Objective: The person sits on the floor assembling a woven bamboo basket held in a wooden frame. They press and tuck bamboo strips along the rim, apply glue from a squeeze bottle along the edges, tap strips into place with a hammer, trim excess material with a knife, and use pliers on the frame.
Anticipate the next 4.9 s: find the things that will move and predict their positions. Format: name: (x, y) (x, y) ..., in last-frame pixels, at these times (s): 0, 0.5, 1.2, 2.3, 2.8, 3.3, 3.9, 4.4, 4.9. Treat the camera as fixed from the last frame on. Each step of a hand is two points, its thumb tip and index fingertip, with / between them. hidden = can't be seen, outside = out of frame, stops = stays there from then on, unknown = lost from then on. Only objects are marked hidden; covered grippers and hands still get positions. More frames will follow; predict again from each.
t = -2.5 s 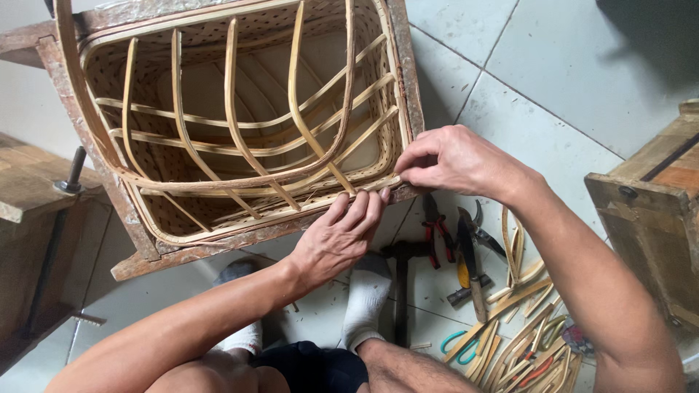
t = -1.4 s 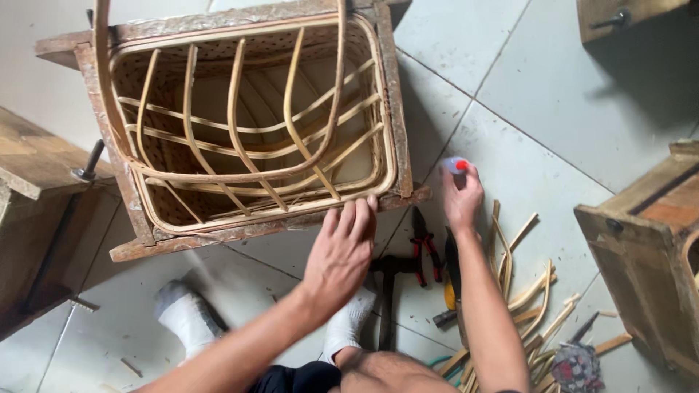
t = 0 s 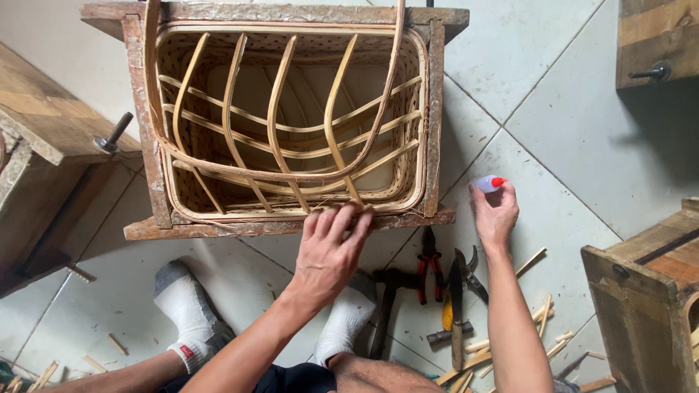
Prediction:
bent bamboo hoop: (273, 177) (273, 177) (265, 161) (298, 264) (273, 289) (245, 312) (235, 319) (278, 256) (272, 255)
knife with wooden handle: (457, 311) (457, 311) hidden (429, 348) (405, 364) (394, 370) (404, 362) (467, 292) (467, 292)
small bamboo sliver: hidden hidden hidden hidden hidden hidden hidden (388, 263) (597, 303)
left hand: (354, 241)/(366, 211) (363, 246)/(366, 213) (287, 170)/(300, 149) (336, 277)/(353, 251) (285, 313)/(323, 274) (256, 343)/(297, 298) (249, 344)/(276, 318) (285, 274)/(307, 258) (290, 271)/(302, 255)
right hand: (470, 179)/(489, 174) (423, 242)/(434, 234) (423, 268)/(427, 262) (418, 311)/(403, 285) (375, 325)/(365, 278) (369, 342)/(354, 304) (389, 332)/(372, 310) (458, 293)/(474, 275) (611, 314)/(596, 300)

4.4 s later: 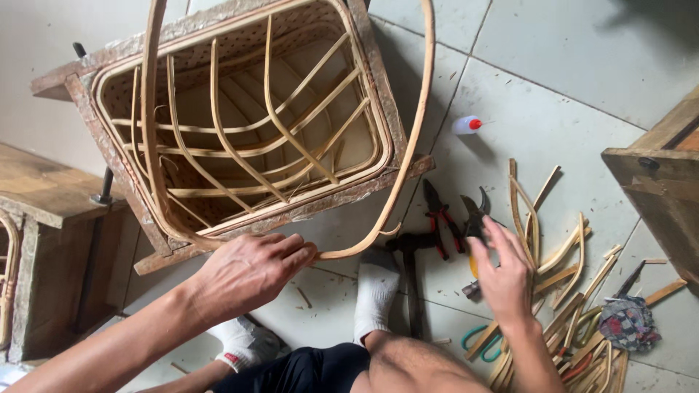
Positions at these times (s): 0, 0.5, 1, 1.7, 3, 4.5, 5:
bent bamboo hoop: (278, 253) (274, 254) (220, 195) (211, 193) stops
small bamboo sliver: (390, 230) (605, 203) (382, 176) (373, 184) (376, 177) (383, 174) (386, 177)
left hand: (293, 269)/(311, 248) (298, 264)/(306, 247) (251, 204)/(244, 164) (376, 250)/(375, 222) (384, 241)/(376, 215) (395, 233)/(387, 208) (390, 234)/(390, 198)
right hand: (474, 240)/(486, 217) (624, 209)/(603, 201) (391, 180)/(387, 171) (382, 190)/(379, 183) (390, 181)/(389, 170) (403, 166)/(400, 159) (459, 146)/(490, 115)

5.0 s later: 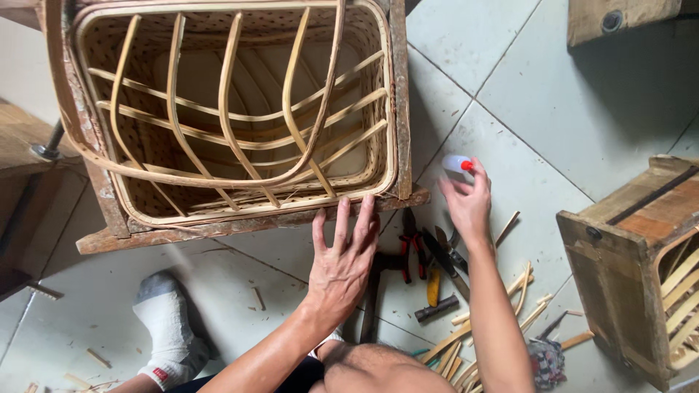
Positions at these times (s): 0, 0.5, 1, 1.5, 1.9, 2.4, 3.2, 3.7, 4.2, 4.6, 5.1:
glue bottle with red cap: (458, 165) (454, 205) (437, 188) (432, 186) (431, 187) (419, 190) (421, 183) (408, 183) (504, 165) (443, 165) (446, 167)
left hand: (365, 251)/(373, 216) (371, 250)/(370, 232) (370, 250)/(368, 230) (367, 252)/(363, 237) (367, 251)/(364, 231) (372, 259)/(364, 246) (377, 257)/(368, 244) (376, 257)/(361, 249) (361, 256)/(347, 242) (356, 252)/(346, 241) (354, 256)/(345, 236)
right hand: (442, 177)/(475, 155) (455, 223)/(461, 190) (452, 199)/(445, 170) (448, 191)/(438, 169) (453, 188)/(441, 170) (439, 195)/(429, 173) (443, 185)/(431, 166) (432, 181)/(416, 162) (485, 168)/(501, 150) (437, 175)/(465, 155) (381, 195)/(376, 184)

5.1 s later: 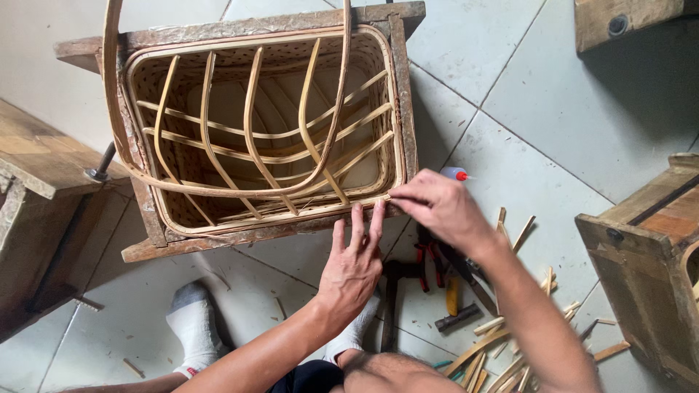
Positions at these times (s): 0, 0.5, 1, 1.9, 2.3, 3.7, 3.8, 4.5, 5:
knife with wooden handle: (470, 279) (470, 279) (470, 279) (470, 279) (470, 279) (470, 279) (470, 279) (452, 278) (388, 256)
small bamboo sliver: (384, 198) (382, 200) (373, 202) (365, 199) (366, 201) hidden hidden hidden hidden
left hand: (370, 265)/(361, 246) (374, 265)/(362, 246) (361, 255)/(361, 230) (329, 249)/(340, 224) (351, 216)/(357, 199) (358, 198)/(347, 189) (355, 200)/(343, 190) (364, 227)/(367, 199) (337, 238)/(357, 202)
right hand: (394, 204)/(389, 194) (389, 198)/(382, 198) (389, 197)/(385, 202) (384, 199)/(379, 194) (375, 204)/(377, 193) (447, 287)/(452, 284) (447, 282)/(453, 278) (442, 279)/(456, 262) (378, 265)/(386, 235)

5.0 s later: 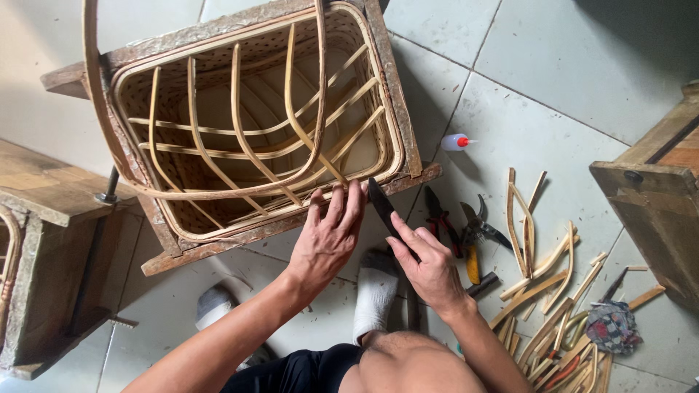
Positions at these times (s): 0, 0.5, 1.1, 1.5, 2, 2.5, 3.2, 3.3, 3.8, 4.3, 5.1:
bent bamboo hoop: (224, 194) (224, 194) (224, 194) (224, 194) (224, 194) (224, 194) (224, 194) (224, 194) (224, 194) (224, 194) (176, 179)
knife with wooden handle: (400, 233) (397, 219) (453, 222) (404, 238) (394, 224) (388, 224) (367, 225) (377, 243) (424, 232) (485, 224) (505, 251)
left hand: (347, 224)/(361, 184) (349, 227)/(362, 186) (350, 225)/(363, 185) (332, 227)/(336, 197) (329, 225)/(330, 198) (331, 222)/(325, 205) (329, 219)/(323, 200) (330, 222)/(323, 202) (339, 218)/(363, 177) (307, 243)/(335, 211) (140, 209)/(143, 178)
right hand: (392, 244)/(394, 213) (394, 228)/(396, 201) (440, 212)/(457, 185) (397, 223)/(391, 221) (388, 208)/(382, 217) (381, 210)/(375, 218) (362, 214)/(358, 224) (378, 228)/(369, 231) (414, 231)/(426, 206) (471, 219)/(494, 198) (451, 235)/(465, 217)

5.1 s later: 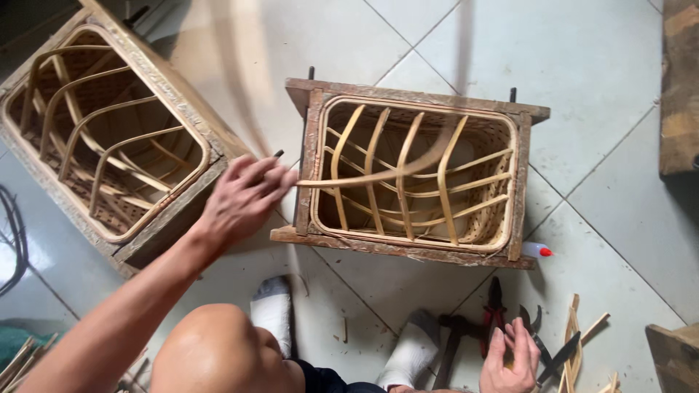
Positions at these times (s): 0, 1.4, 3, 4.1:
woven bamboo basket in wooden frame: (415, 175) (413, 173) (407, 226) (415, 191)
bent bamboo hoop: (339, 181) (76, 320) hidden hidden
left hand: (276, 189)/(296, 169) (352, 109)/(349, 91) outside (318, 203)/(310, 174)
right hand: (499, 331)/(519, 319) (455, 322)/(455, 309) (521, 243)/(531, 242) (511, 242)/(506, 255)

